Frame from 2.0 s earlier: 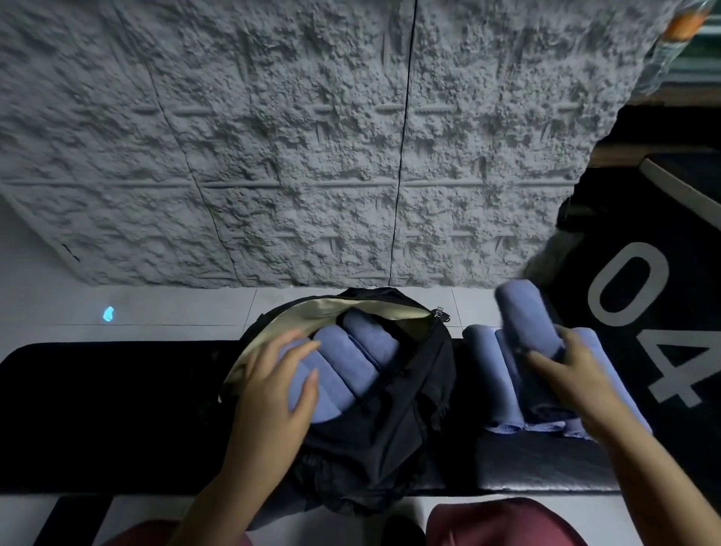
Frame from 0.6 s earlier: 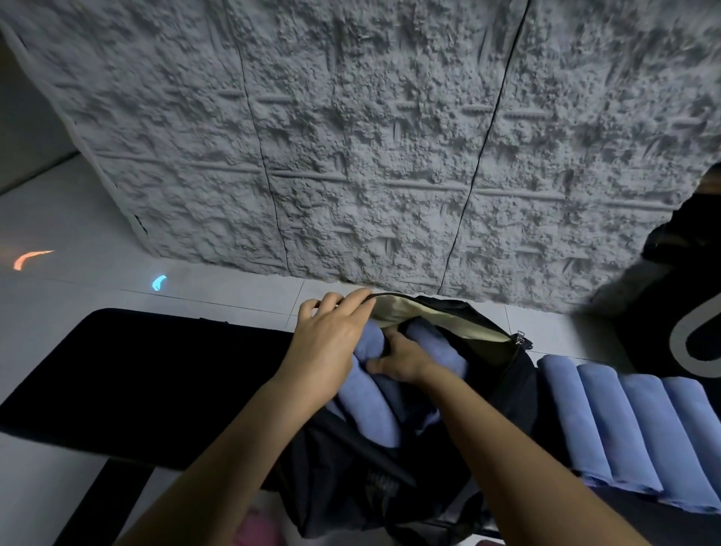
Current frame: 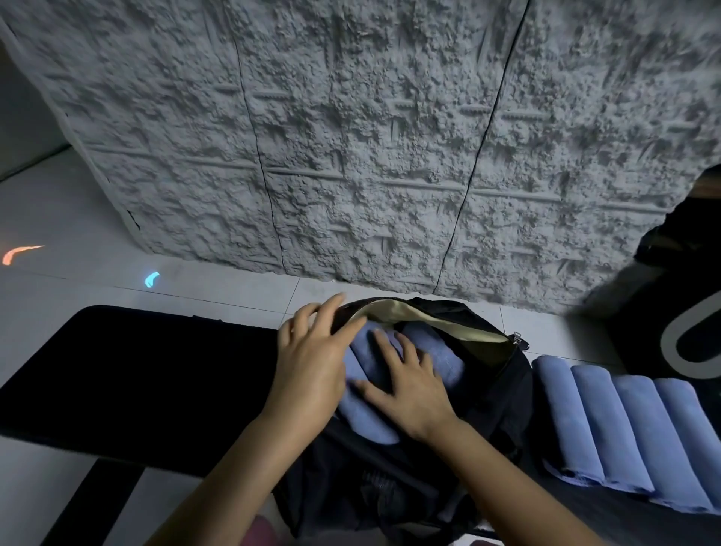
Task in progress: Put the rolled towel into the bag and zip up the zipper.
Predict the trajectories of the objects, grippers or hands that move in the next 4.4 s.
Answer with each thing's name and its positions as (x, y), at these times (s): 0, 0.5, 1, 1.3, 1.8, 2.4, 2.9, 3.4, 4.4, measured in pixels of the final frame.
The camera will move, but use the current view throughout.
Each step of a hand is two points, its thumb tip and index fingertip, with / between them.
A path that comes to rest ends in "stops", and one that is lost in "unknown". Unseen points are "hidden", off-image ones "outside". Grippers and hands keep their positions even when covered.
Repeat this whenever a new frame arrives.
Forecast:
black duffel bag: (400, 450) (404, 445) (387, 447) (383, 462) (383, 462) (390, 453) (399, 457) (390, 456) (390, 456)
rolled blue towel: (377, 358) (375, 363) (381, 365) (392, 395) (380, 381) (379, 385) (382, 396) stops
rolled blue towel: (568, 419) (568, 419) (568, 419) (568, 419) (568, 419) (568, 419) (558, 407) (548, 382) (462, 460)
left hand: (330, 365)/(362, 319) (312, 387)/(338, 311) (314, 364)/(341, 306) (376, 443)/(373, 395) (352, 424)/(347, 387) (330, 364)/(323, 308) (374, 352)/(388, 338) (395, 366)/(406, 352) (367, 349)/(379, 361)
right hand: (356, 380)/(375, 328) (346, 421)/(356, 359) (337, 412)/(365, 350) (396, 435)/(400, 383) (373, 420)/(381, 365) (375, 374)/(377, 360) (564, 418)/(575, 414) (536, 378)/(545, 375) (432, 439)/(416, 378)

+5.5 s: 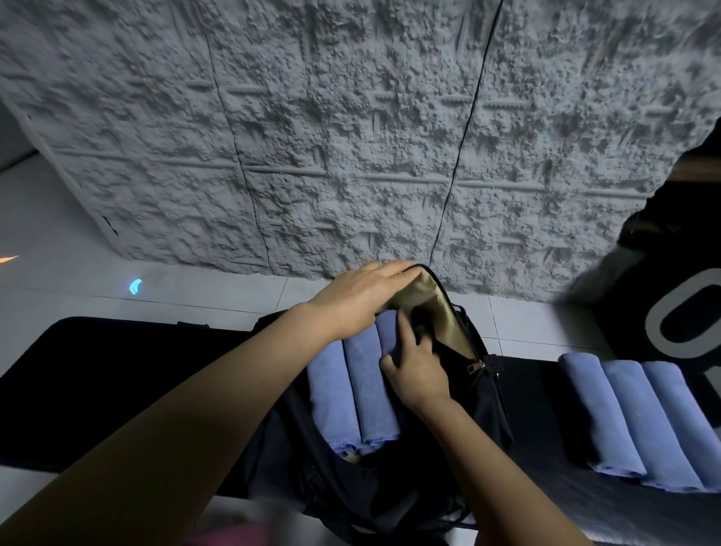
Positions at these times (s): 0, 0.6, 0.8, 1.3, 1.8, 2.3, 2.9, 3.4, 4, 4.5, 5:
rolled blue towel: (392, 349) (385, 358) (381, 354) (395, 366) (387, 348) (387, 347) (388, 353) stops
rolled blue towel: (603, 414) (603, 414) (603, 414) (603, 414) (603, 414) (603, 414) (603, 414) (603, 414) (621, 407) (543, 409) (548, 407)
rolled blue towel: (650, 426) (650, 426) (650, 426) (650, 426) (650, 426) (650, 426) (650, 426) (650, 426) (650, 411) (566, 407) (570, 410)
rolled blue towel: (687, 422) (687, 422) (687, 422) (687, 422) (687, 422) (687, 422) (687, 422) (687, 422) (672, 400) (590, 402) (575, 401)
left hand: (356, 291)/(423, 258) (350, 294)/(420, 271) (330, 310)/(393, 282) (363, 361)/(394, 342) (394, 404)/(421, 382) (394, 402)/(414, 380) (363, 406)/(356, 361) (566, 404)/(556, 394) (622, 460)/(638, 416) (546, 456)/(542, 433) (556, 480)/(576, 443)
right hand: (384, 355)/(402, 308) (337, 447)/(339, 361) (345, 440)/(337, 361) (357, 445)/(387, 367) (429, 421)/(421, 379) (410, 417)/(408, 435) (368, 410)/(370, 366) (560, 404)/(544, 373) (631, 430)/(681, 400) (550, 438)/(591, 392) (580, 433)/(600, 409)

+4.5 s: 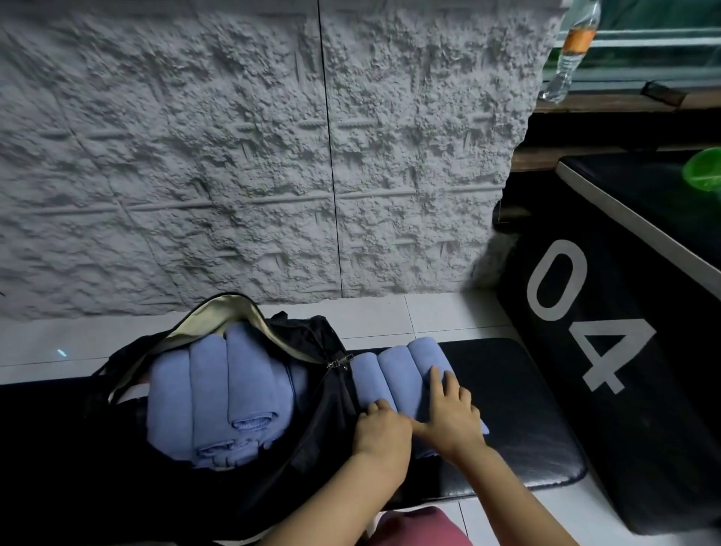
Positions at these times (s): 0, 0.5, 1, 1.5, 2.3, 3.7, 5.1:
black duffel bag: (231, 456) (231, 456) (231, 456) (231, 456) (254, 444) (247, 450) (174, 495)
rolled blue towel: (373, 388) (367, 385) (333, 433) stops
rolled blue towel: (403, 383) (402, 384) (393, 411) (393, 411) (393, 411) (393, 411) (203, 483)
rolled blue towel: (437, 374) (436, 376) (424, 350) (269, 399) (277, 361) (256, 351) (129, 415)
left hand: (389, 430)/(393, 411) (401, 450)/(419, 413) (384, 365)/(404, 384) (291, 408)/(301, 387) (283, 336)/(263, 335) (293, 389)/(299, 370) (149, 358)/(209, 383)
right hand: (395, 413)/(434, 365) (432, 404)/(453, 378) (432, 361)/(412, 370) (275, 438)/(300, 363) (302, 358)/(298, 329) (309, 364)/(301, 352) (223, 470)/(218, 442)

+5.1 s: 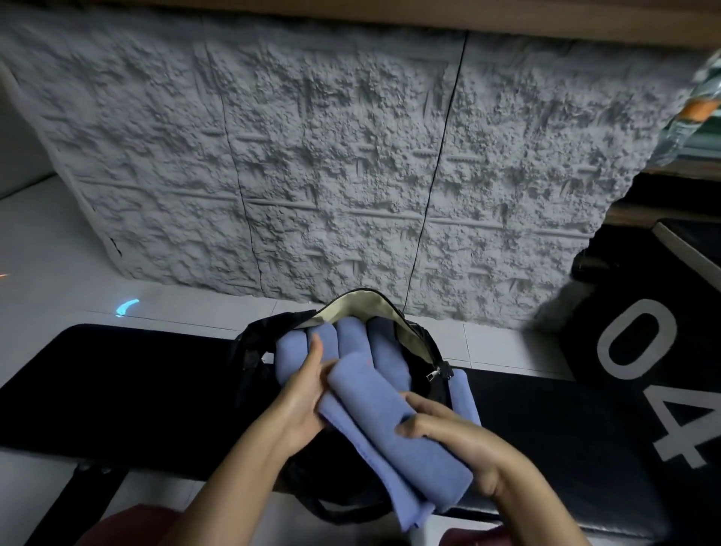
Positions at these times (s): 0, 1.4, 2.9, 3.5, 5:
rolled blue towel: (463, 396) (463, 396) (463, 396) (463, 396) (451, 370)
rolled blue towel: (394, 437) (381, 387) (355, 449) (352, 456) (334, 454)
left hand: (325, 332)/(363, 362) (330, 375)/(357, 385) (325, 450)/(306, 454) (338, 455)/(328, 458) (361, 367)/(378, 382)
right hand: (396, 433)/(374, 412) (369, 423)/(368, 403) (398, 439)/(399, 441) (384, 449)/(378, 438) (471, 389)/(447, 383)

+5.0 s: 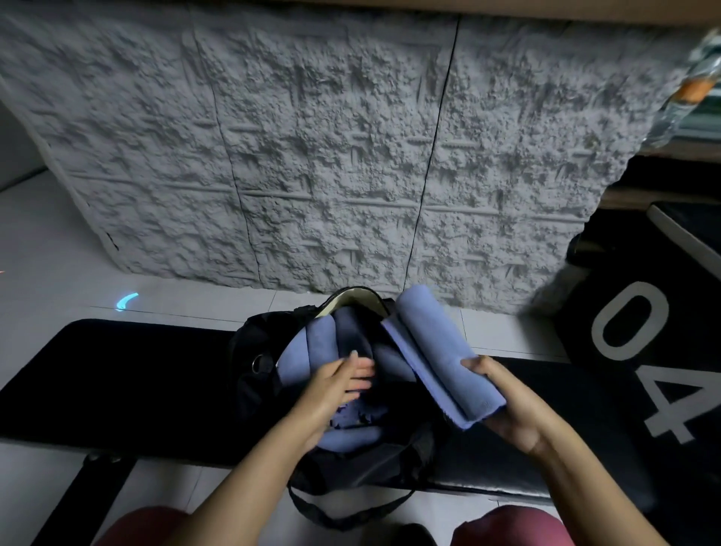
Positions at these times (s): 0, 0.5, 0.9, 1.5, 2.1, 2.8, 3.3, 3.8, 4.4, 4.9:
black duffel bag: (338, 428) (338, 428) (338, 428) (338, 428) (338, 428) (338, 428) (341, 431) (346, 415) (385, 411) (382, 412)
rolled blue towel: (444, 356) (381, 419) (363, 333) (354, 353) (350, 400) (350, 416) (356, 411) stops
left hand: (358, 354)/(375, 369) (348, 391)/(357, 390) (341, 356)/(356, 351) (333, 356)/(331, 325) (323, 409)/(325, 376) (326, 405)/(323, 392) (296, 385)/(292, 370) (249, 371)/(270, 317) (287, 361)/(326, 318) (304, 370)/(323, 305)
right hand: (464, 373)/(441, 368) (406, 431)/(394, 413) (394, 345)/(367, 346) (390, 396)/(387, 360) (399, 408)/(392, 377) (394, 406)/(407, 393) (418, 364)/(428, 342) (467, 353)/(469, 360) (480, 354)/(493, 355) (353, 458)/(358, 447)

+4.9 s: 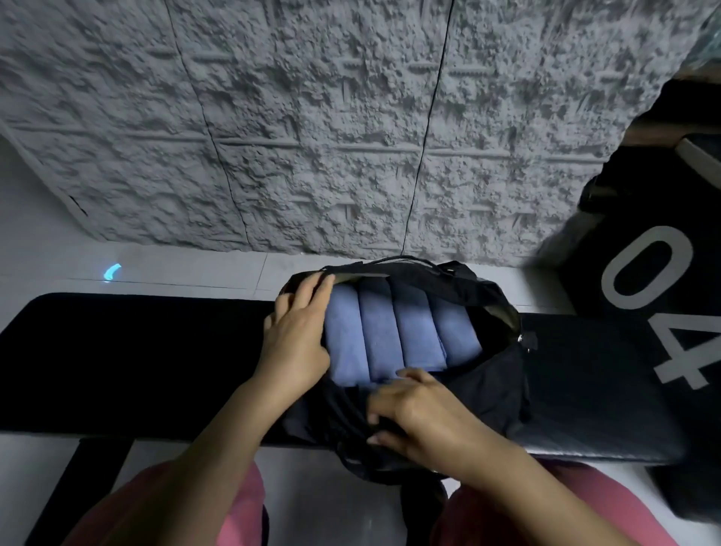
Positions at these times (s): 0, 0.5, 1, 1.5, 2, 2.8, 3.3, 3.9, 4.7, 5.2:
black duffel bag: (406, 388) (401, 384) (396, 380) (396, 378) (398, 390) (396, 379) (392, 371) stops
shaker bottle with gray and pink lid: hidden hidden hidden hidden hidden hidden hidden hidden (332, 322) (320, 313)
left hand: (306, 340)/(324, 264) (291, 351)/(320, 280) (309, 326)/(319, 258) (327, 328)/(320, 256) (331, 340)/(316, 256) (301, 337)/(319, 259) (299, 330)/(314, 257) (296, 327)/(311, 256) stops
right hand: (370, 437)/(376, 424) (326, 372)/(323, 333) (329, 341)/(331, 302) (353, 351)/(351, 307) (385, 391)/(387, 327) (339, 344)/(325, 325) (336, 356)/(337, 320) (310, 318)/(322, 288) (308, 363)/(334, 311) (290, 343)/(329, 289)

